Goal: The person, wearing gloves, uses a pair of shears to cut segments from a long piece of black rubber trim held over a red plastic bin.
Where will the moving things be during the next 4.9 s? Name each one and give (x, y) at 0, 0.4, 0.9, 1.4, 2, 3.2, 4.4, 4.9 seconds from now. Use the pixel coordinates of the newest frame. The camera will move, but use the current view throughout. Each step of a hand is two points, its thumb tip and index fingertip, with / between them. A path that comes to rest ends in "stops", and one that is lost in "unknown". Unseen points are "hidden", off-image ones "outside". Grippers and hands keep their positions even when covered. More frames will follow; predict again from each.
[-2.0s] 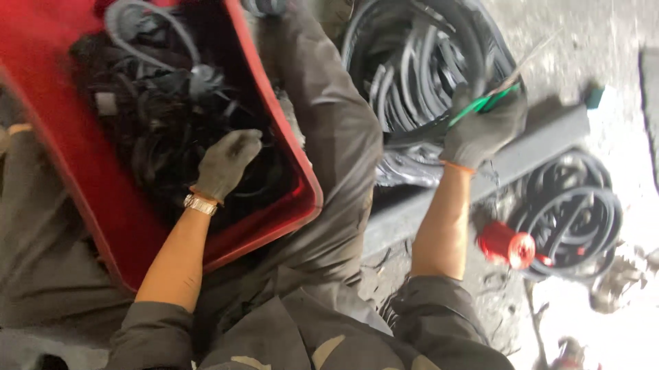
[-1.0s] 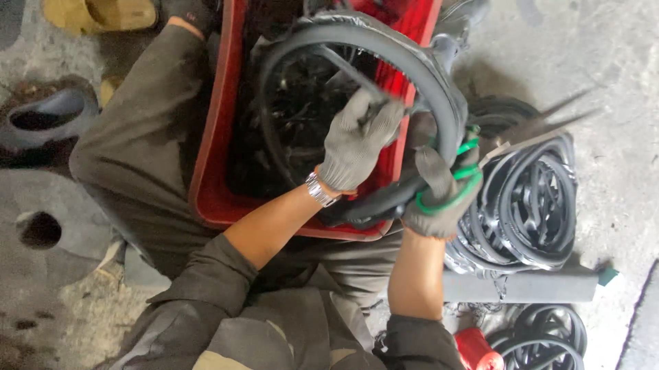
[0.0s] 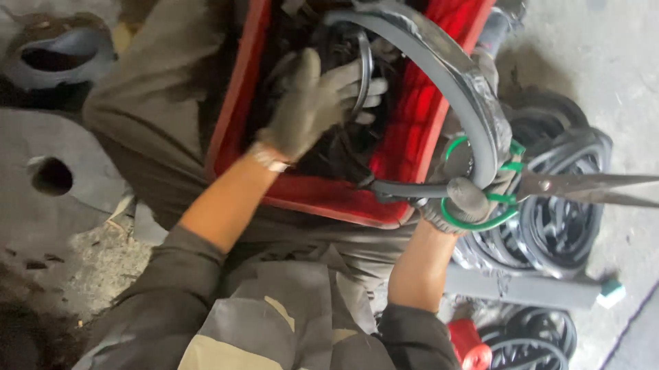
green-handled shears: (535, 186) (461, 190) (475, 137) (632, 245) (499, 215) (593, 280) (478, 168) (571, 222)
black rubber trim ring: (458, 92) (419, 92) (428, 114) (562, 105) (431, 109) (515, 136) (412, 104) (522, 119)
left hand: (305, 56)/(375, 64) (357, 29)/(373, 38) (411, 131)/(409, 125) (335, 143)/(338, 130) (330, 31)/(351, 49) (328, 120)/(320, 109) (411, 138)/(407, 121) (326, 86)/(313, 67)
right hand: (456, 189)/(488, 136) (430, 200)/(439, 178) (441, 151)/(421, 141) (526, 210)/(512, 183) (492, 202)/(476, 184) (552, 238)/(548, 212) (436, 175)/(439, 151) (523, 201)/(533, 176)

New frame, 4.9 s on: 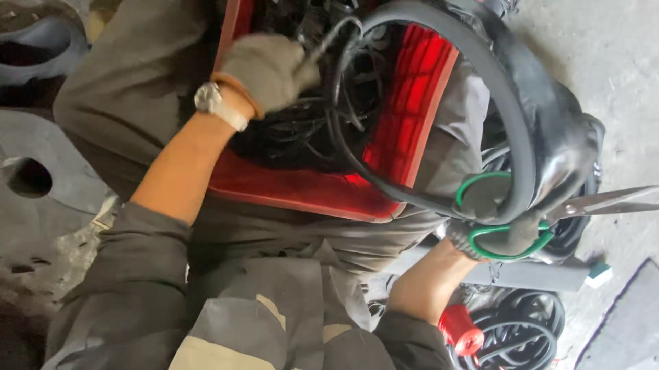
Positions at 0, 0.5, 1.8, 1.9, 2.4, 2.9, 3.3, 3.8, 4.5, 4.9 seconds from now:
green-handled shears: (558, 212) (539, 201) (531, 160) (458, 154) (496, 132) (590, 241) (528, 158) (535, 101) (577, 173) (513, 219)
black rubber trim ring: (510, 108) (448, 127) (409, 165) (406, 172) (456, 101) (560, 127) (514, 128) (457, 137) (608, 101) (477, 142)
left hand: (311, 77)/(297, 56) (351, 73)/(364, 38) (370, 169)/(364, 150) (378, 170)/(372, 155) (308, 178)/(296, 178) (224, 87)/(215, 101) (403, 224)/(414, 192) (320, 204)/(323, 209) (345, 105)/(344, 73) (439, 97)/(460, 65)
right hand: (511, 191)/(521, 167) (500, 184)/(514, 160) (471, 159)/(472, 149) (413, 164)/(408, 146) (479, 146)/(464, 132) (566, 183)/(543, 161) (534, 146)/(493, 138) (543, 122)/(501, 117) (572, 179)/(539, 160) (507, 177)/(479, 161)

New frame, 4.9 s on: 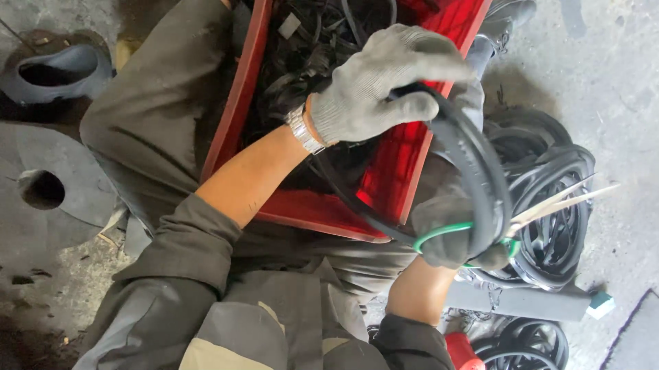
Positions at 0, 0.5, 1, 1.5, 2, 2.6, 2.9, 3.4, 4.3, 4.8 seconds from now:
green-handled shears: (507, 228) (471, 227) (505, 270) (495, 261) (487, 261) (466, 253) (515, 297) (505, 302) (422, 172) (454, 203)
black rubber trim ring: (468, 154) (419, 174) (448, 145) (433, 157) (429, 167) (400, 165) (445, 160) (464, 151) (378, 171) (397, 136)
left hand: (432, 112)/(449, 84) (415, 105)/(409, 104) (324, 54)/(317, 50) (375, 61)/(370, 64) (412, 78)/(376, 98) (334, 27)/(335, 21) (311, 45)/(293, 61) (360, 52)/(366, 69) (408, 156)/(365, 131) unknown
right hand: (499, 188)/(472, 173) (472, 182)/(447, 167) (486, 198)/(460, 179) (470, 185)/(445, 166) (463, 183)/(439, 160) (460, 220)/(437, 193) (486, 262)/(463, 227) (497, 280)/(476, 239) (398, 180)/(397, 155) (433, 204)/(432, 184)

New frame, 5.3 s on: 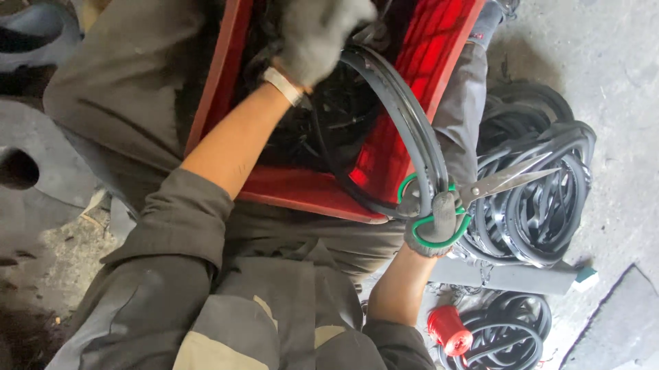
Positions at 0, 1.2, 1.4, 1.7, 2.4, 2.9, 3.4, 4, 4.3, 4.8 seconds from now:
green-handled shears: (468, 193) (471, 209) (446, 201) (428, 193) (413, 148) (402, 159) (372, 170) (372, 169) stops
black rubber trim ring: (407, 118) (464, 113) (456, 103) (403, 102) (376, 76) (355, 94) (358, 98) (366, 106) stops
left hand: (353, 29)/(359, 34) (393, 11)/(422, 46) outside/(423, 1) (373, 46)/(421, 53) (373, 35)/(374, 10) (337, 23)/(376, 56) (348, 38)/(374, 69) (353, 58)/(369, 74) stops
right hand: (446, 201)/(451, 175) (428, 199)/(425, 166) (398, 197)/(395, 165) (394, 196)/(391, 162) (374, 151)/(387, 121) (363, 157)/(379, 146) (364, 191)/(381, 176) (365, 187)/(386, 175) (362, 183)/(383, 173) (360, 180)/(381, 171)

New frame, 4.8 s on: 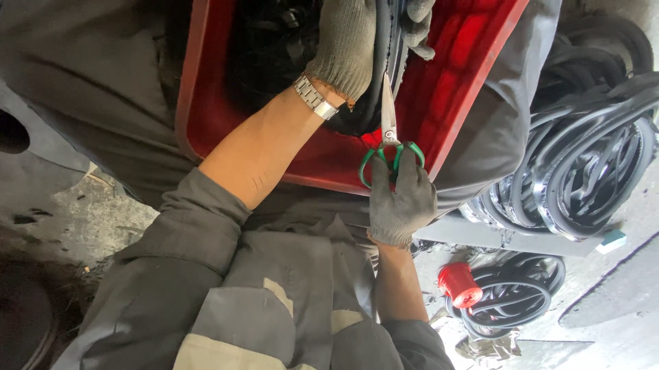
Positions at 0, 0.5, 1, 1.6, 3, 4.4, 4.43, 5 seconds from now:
green-handled shears: (390, 137) (405, 142) (392, 137) (393, 129) (392, 124) (392, 108) (392, 108) (396, 113)
left hand: outside outside/(414, 4) outside/(395, 5) outside/(389, 2) outside/(398, 4) outside/(385, 15) outside/(385, 15) outside/(391, 9)
right hand: (375, 156)/(402, 145) (388, 160)/(419, 144) (382, 158)/(408, 144) (379, 148)/(408, 137) (379, 147)/(406, 130) (374, 128)/(405, 119) (375, 128)/(406, 118) (378, 134)/(414, 115)

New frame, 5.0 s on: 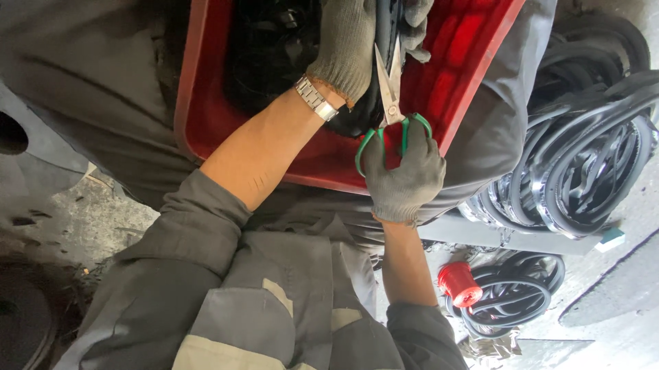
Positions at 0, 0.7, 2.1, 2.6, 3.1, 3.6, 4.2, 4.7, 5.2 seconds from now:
green-handled shears: (392, 113) (394, 107) (398, 106) (402, 92) (403, 82) (374, 140) (388, 147) (382, 145) (387, 119)
black rubber trim ring: (384, 46) (381, 51) (384, 49) (387, 54) (385, 50) (360, 54) (390, 48) (385, 47) (394, 40)
left hand: outside/(388, 11) outside/(412, 22) outside/(412, 22) outside/(416, 42) outside/(417, 13) outside outside outside outside
right hand: (375, 134)/(411, 115) (379, 129)/(410, 115) (381, 130)/(415, 118) (386, 118)/(418, 106) (388, 110)/(420, 96) (372, 168)/(387, 144) (378, 171)/(400, 153) (374, 170)/(396, 151) (370, 143)/(403, 121)

